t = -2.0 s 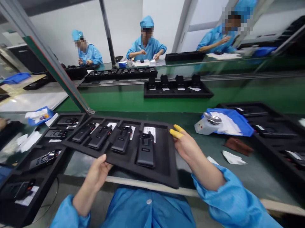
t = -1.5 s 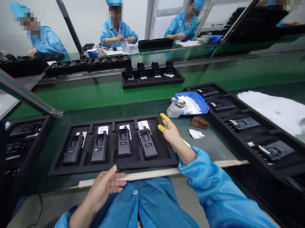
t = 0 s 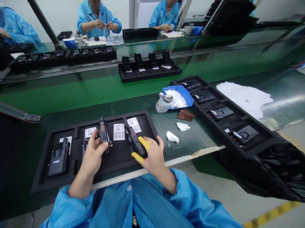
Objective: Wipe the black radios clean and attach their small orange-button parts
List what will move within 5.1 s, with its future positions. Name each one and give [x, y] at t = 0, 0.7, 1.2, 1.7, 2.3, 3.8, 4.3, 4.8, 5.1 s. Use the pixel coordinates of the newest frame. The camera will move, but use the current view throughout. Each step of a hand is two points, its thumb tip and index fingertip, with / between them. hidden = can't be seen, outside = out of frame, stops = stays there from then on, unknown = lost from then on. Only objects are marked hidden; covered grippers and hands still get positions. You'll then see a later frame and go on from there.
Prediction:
black radio: [104, 136] [107, 137] [109, 136] [105, 147] [108, 154] [105, 154] [111, 152] [107, 132] [113, 123]
black radio: [136, 142] [136, 143] [135, 141] [139, 138] [141, 143] [141, 148] [142, 149] [139, 125] [137, 119]
left hand: [108, 141]/[98, 129] [114, 148]/[99, 131] [115, 149]/[101, 131] [115, 151]/[100, 133] [109, 151]/[100, 141] [107, 176]/[98, 136] [113, 173]/[95, 135] [109, 137]/[110, 128] [113, 118]/[113, 119]
right hand: [133, 151]/[137, 138] [133, 151]/[136, 138] [132, 151]/[139, 132] [139, 144]/[141, 133] [138, 151]/[143, 141] [144, 144]/[135, 145] [145, 146]/[135, 146] [139, 126]/[139, 119] [136, 120]/[136, 113]

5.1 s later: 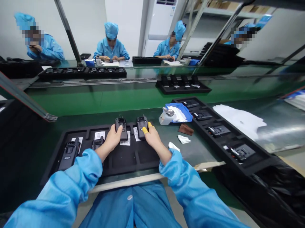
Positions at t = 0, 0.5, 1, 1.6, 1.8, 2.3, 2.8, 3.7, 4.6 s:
black radio: [69, 156] [76, 149] [73, 149] [69, 149] [70, 149] [65, 151] [64, 163] [75, 165] [71, 162]
black radio: [97, 145] [97, 145] [87, 153] [79, 155] [79, 155] [79, 154] [84, 154] [86, 159] [90, 155]
left hand: [122, 123]/[122, 124] [80, 147]/[78, 139] [72, 155]/[61, 144] [67, 159]/[56, 148] [67, 159]/[56, 149] [64, 158]/[53, 148] [71, 165]/[59, 154] [75, 164]/[68, 154] [77, 161]/[65, 153]
right hand: [142, 128]/[143, 122] [117, 144]/[115, 136] [88, 165]/[95, 147] [85, 167]/[85, 150] [85, 167]/[88, 148] [84, 166]/[88, 144] [92, 160]/[91, 149] [95, 162]/[92, 154] [95, 161]/[95, 149]

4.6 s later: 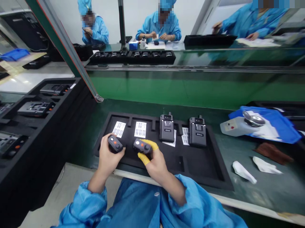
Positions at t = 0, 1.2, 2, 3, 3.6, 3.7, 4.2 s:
black radio: [115, 144] [127, 143] [128, 143] [130, 148] [134, 151] stops
black radio: [143, 148] [161, 149] [157, 147] stops
left hand: [122, 146]/[113, 136] [137, 163]/[115, 125] [134, 160]/[130, 133] [126, 155]/[138, 143] [132, 158]/[142, 147] [132, 157]/[142, 146] [129, 158]/[144, 147]
right hand: [140, 153]/[141, 140] [163, 146]/[155, 141] [160, 144]/[154, 139] stops

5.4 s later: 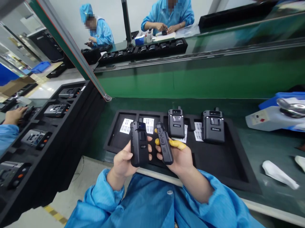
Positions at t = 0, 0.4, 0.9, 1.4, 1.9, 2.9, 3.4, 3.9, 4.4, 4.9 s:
black radio: [139, 144] [140, 143] [139, 142] [114, 138] [131, 134] [154, 124] stops
black radio: [164, 144] [164, 144] [163, 144] [157, 127] [152, 115] stops
left hand: [133, 154]/[147, 139] [136, 151]/[148, 139] [138, 149]/[144, 135] [109, 139]/[116, 130] [133, 135]/[134, 123] [153, 129]/[155, 118] [154, 129]/[155, 119] [155, 129]/[154, 116] [156, 131]/[149, 112] [157, 133]/[150, 114]

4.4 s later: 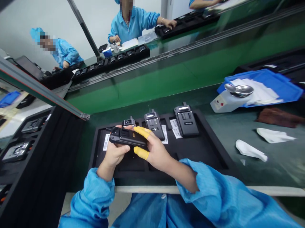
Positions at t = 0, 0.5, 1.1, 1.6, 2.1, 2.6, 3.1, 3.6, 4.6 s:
left hand: [129, 146]/[121, 127] [130, 149]/[122, 128] [130, 148]/[122, 129] [128, 145]/[121, 125] [128, 146]/[129, 128] [128, 146]/[129, 129] [128, 146]/[129, 131] [129, 146]/[121, 127] [129, 148]/[121, 131]
right hand: [135, 148]/[133, 128] [133, 151]/[132, 131] [133, 150]/[132, 130] [132, 151]/[131, 131] [130, 156]/[132, 132] [129, 157]/[132, 132] [129, 158]/[131, 134] [133, 150]/[132, 127] [133, 150]/[133, 131]

